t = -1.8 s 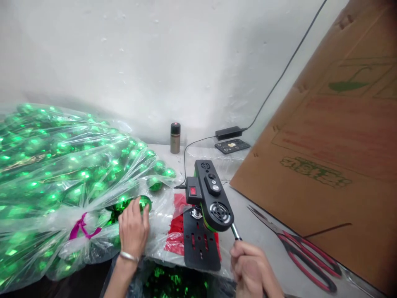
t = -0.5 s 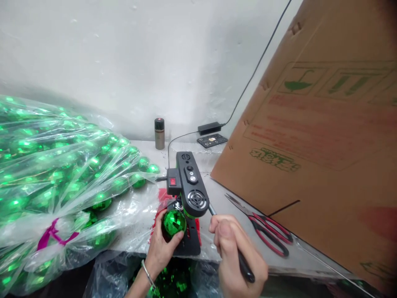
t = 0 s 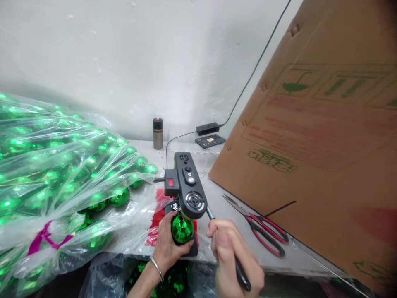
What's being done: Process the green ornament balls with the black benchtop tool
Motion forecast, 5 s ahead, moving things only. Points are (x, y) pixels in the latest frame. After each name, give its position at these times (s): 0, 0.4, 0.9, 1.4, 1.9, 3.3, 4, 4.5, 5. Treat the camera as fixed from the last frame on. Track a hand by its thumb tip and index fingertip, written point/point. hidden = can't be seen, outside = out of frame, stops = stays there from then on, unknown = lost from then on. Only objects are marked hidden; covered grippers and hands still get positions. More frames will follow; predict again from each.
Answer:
green faceted ornament ball: (119, 196) (119, 196) (119, 196) (119, 196) (119, 196) (119, 196) (131, 218) (155, 223) (163, 216)
left hand: (187, 239)/(176, 213) (187, 239)/(176, 213) (188, 238)/(178, 214) (188, 237)/(178, 214) (188, 236)/(178, 213) (127, 227)/(123, 211) (128, 209)/(137, 205) (148, 215)/(154, 211) (160, 211)/(155, 202)
right hand: (219, 229)/(209, 247) (217, 238)/(206, 257) (220, 240)/(206, 258) (220, 239)/(207, 260) (219, 238)/(204, 255) (216, 232)/(207, 254) (220, 226)/(208, 247) stops

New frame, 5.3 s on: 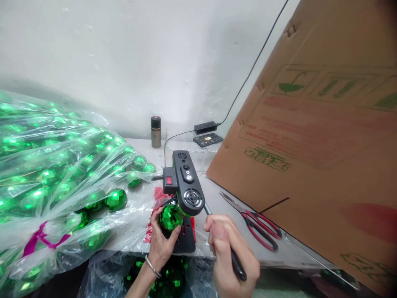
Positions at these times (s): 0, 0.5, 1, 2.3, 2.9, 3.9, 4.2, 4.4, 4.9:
green faceted ornament ball: (171, 219) (177, 221) (181, 225) (182, 227) (181, 225) (171, 260) hidden hidden hidden
green faceted ornament ball: (116, 199) (116, 199) (116, 199) (116, 199) (116, 199) (116, 199) (116, 199) (120, 193) (146, 210)
black-gripped metal lever of the benchtop drill press: (224, 241) (225, 240) (224, 243) (219, 247) (217, 245) (218, 242) (216, 239) (216, 242) (224, 237)
left hand: (175, 222)/(161, 210) (181, 231)/(167, 210) (186, 235)/(172, 213) (185, 234)/(173, 213) (184, 232)/(173, 212) (176, 268)/(161, 244) (130, 207)/(122, 196) (130, 191)/(119, 184) unknown
right hand: (215, 226)/(206, 243) (215, 221)/(206, 241) (216, 226)/(206, 242) (213, 238)/(202, 252) (212, 234)/(200, 248) (214, 222)/(208, 245) (210, 227)/(207, 249) (212, 228)/(205, 246) (218, 217)/(208, 243)

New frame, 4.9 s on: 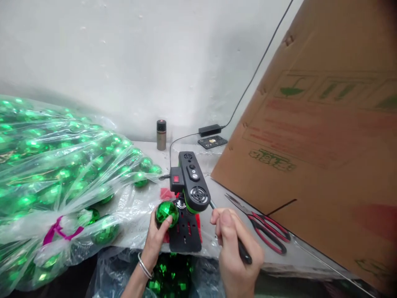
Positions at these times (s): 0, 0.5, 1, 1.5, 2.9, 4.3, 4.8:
green faceted ornament ball: (154, 209) (183, 229) (187, 224) (186, 225) (187, 225) (171, 261) hidden
black-gripped metal lever of the benchtop drill press: (230, 231) (229, 235) (230, 236) (226, 242) (224, 245) hidden hidden
right hand: (224, 212)/(215, 236) (223, 218)/(214, 236) (224, 220)/(214, 237) (220, 230)/(210, 247) (221, 232)/(209, 249) unknown

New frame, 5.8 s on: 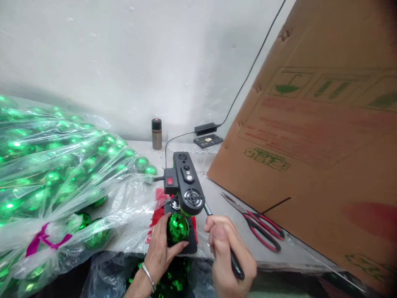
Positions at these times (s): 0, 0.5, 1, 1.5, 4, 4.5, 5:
green faceted ornament ball: (151, 172) (151, 172) (151, 172) (151, 172) (151, 172) (147, 172) (153, 207)
black-gripped metal lever of the benchtop drill press: (223, 241) (222, 242) (221, 246) (220, 247) (215, 239) (219, 239) (223, 238)
right hand: (216, 227)/(207, 243) (216, 226)/(206, 244) (215, 232)/(202, 250) (216, 236)/(202, 251) (216, 227)/(205, 250) unknown

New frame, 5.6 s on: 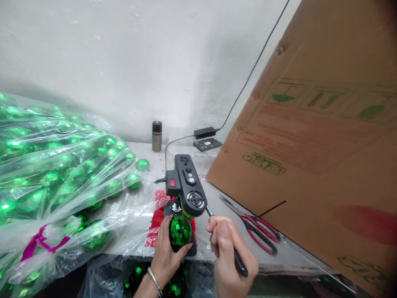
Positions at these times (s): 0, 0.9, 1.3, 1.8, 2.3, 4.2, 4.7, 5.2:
green faceted ornament ball: (180, 231) (172, 224) (183, 226) (183, 225) (183, 226) (169, 261) hidden hidden
green faceted ornament ball: (113, 188) (113, 188) (113, 188) (113, 188) (113, 188) (113, 188) (111, 187) (141, 207)
black-gripped metal lever of the benchtop drill press: (226, 240) (225, 241) (226, 241) (223, 247) (221, 249) (220, 236) (222, 237) (224, 238)
left hand: (184, 240)/(171, 217) (174, 228)/(163, 211) (185, 233)/(172, 213) (184, 236)/(173, 215) (185, 235)/(173, 215) (177, 264)/(170, 244) (119, 188)/(120, 179) (136, 200)/(142, 196)
right hand: (220, 222)/(209, 241) (221, 223)/(211, 244) (220, 223)/(209, 240) (215, 235)/(205, 252) (215, 237)/(202, 250) (220, 220)/(210, 236) unknown

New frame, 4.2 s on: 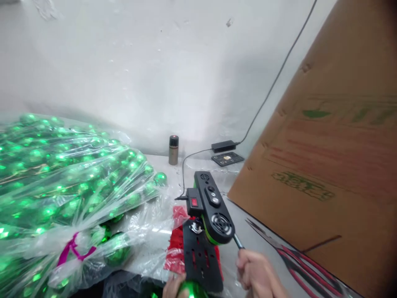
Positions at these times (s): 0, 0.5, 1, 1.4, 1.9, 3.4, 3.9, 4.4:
green faceted ornament ball: (132, 200) (132, 199) (162, 224) (190, 243) (201, 256) stops
black-gripped metal lever of the benchtop drill press: (252, 272) (255, 273) (259, 275) (262, 276) (261, 280) (262, 279) (257, 285) (254, 287)
left hand: (197, 296)/(188, 270) (138, 200)/(138, 191) (156, 215)/(160, 210) (189, 244)/(178, 230) (204, 268)/(188, 242) (207, 262)/(192, 235) stops

